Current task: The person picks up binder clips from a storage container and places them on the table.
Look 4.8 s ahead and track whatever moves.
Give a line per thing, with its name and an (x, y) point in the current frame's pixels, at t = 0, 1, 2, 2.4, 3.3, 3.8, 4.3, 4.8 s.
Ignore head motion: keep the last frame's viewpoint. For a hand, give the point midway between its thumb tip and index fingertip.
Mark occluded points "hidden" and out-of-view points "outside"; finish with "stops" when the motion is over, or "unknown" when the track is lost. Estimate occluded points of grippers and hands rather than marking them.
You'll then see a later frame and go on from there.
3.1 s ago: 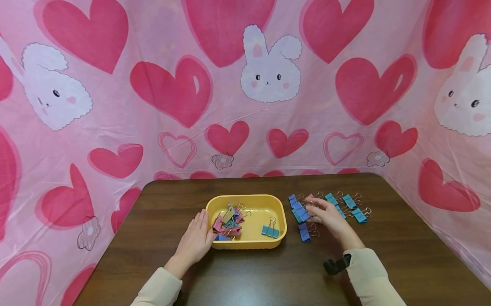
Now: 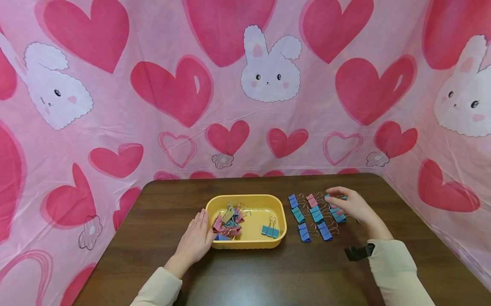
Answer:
teal binder clip: (270, 231) (270, 231) (270, 231) (270, 231) (269, 227) (273, 217) (288, 205) (309, 201)
right hand: (328, 196) (285, 199) (268, 216) (267, 222) (269, 217) (274, 205) (292, 193) (316, 187)

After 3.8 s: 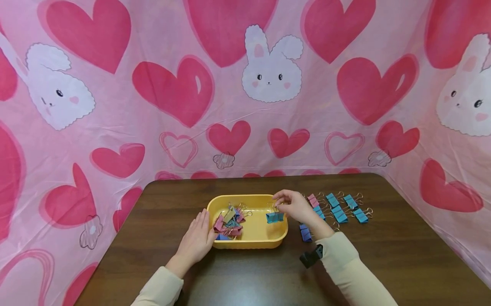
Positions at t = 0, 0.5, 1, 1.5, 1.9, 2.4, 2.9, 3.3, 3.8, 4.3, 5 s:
teal binder clip: (275, 217) (289, 205) (311, 201) (332, 206) (344, 217) (349, 229) stops
right hand: (276, 205) (293, 193) (318, 187) (340, 191) (353, 202) (356, 217) (360, 224) (363, 222) (367, 207) (350, 185) (303, 174)

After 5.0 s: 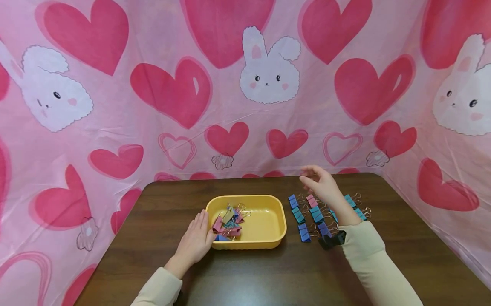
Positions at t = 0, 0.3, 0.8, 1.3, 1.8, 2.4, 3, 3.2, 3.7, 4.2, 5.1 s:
yellow binder clip: (227, 217) (227, 217) (227, 217) (227, 217) (227, 217) (225, 216) (222, 218) (224, 216) (236, 215) (249, 206) (276, 196)
right hand: (301, 175) (281, 177) (249, 193) (230, 210) (221, 222) (218, 225) (225, 221) (228, 218) (243, 207) (258, 198) (287, 188)

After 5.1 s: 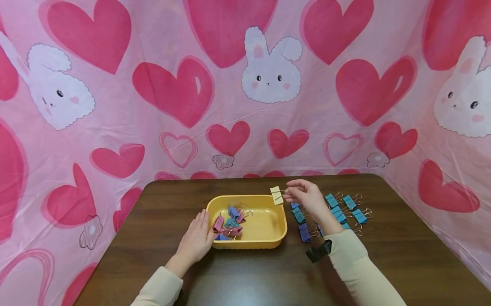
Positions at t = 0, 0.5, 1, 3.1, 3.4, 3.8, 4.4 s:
yellow binder clip: (277, 196) (301, 193) (328, 196) (367, 229) stops
right hand: (288, 188) (314, 183) (343, 186) (381, 220) (385, 213) (376, 195) (331, 177)

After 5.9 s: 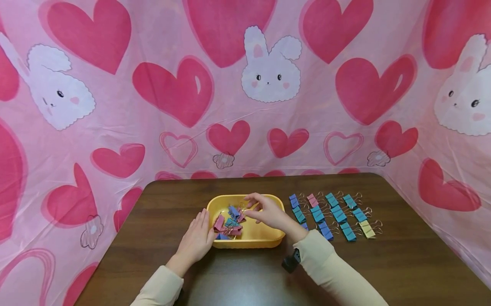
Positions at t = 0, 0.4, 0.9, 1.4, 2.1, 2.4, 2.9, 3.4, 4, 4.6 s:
pink binder clip: (236, 231) (236, 231) (234, 231) (233, 230) (238, 222) (244, 216) (253, 210) (261, 205) (273, 194) (291, 183)
right hand: (243, 209) (237, 221) (232, 230) (230, 232) (239, 220) (244, 215) (254, 207) (262, 201) (274, 196) (295, 184)

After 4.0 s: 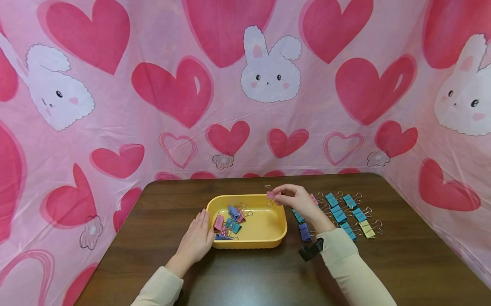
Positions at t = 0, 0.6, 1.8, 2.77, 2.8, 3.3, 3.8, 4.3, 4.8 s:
pink binder clip: (272, 195) (291, 183) (341, 182) (377, 200) (377, 202) (378, 213) stops
right hand: (274, 196) (295, 184) (352, 181) (384, 202) (384, 203) (387, 216) (388, 218) (394, 208) (380, 182)

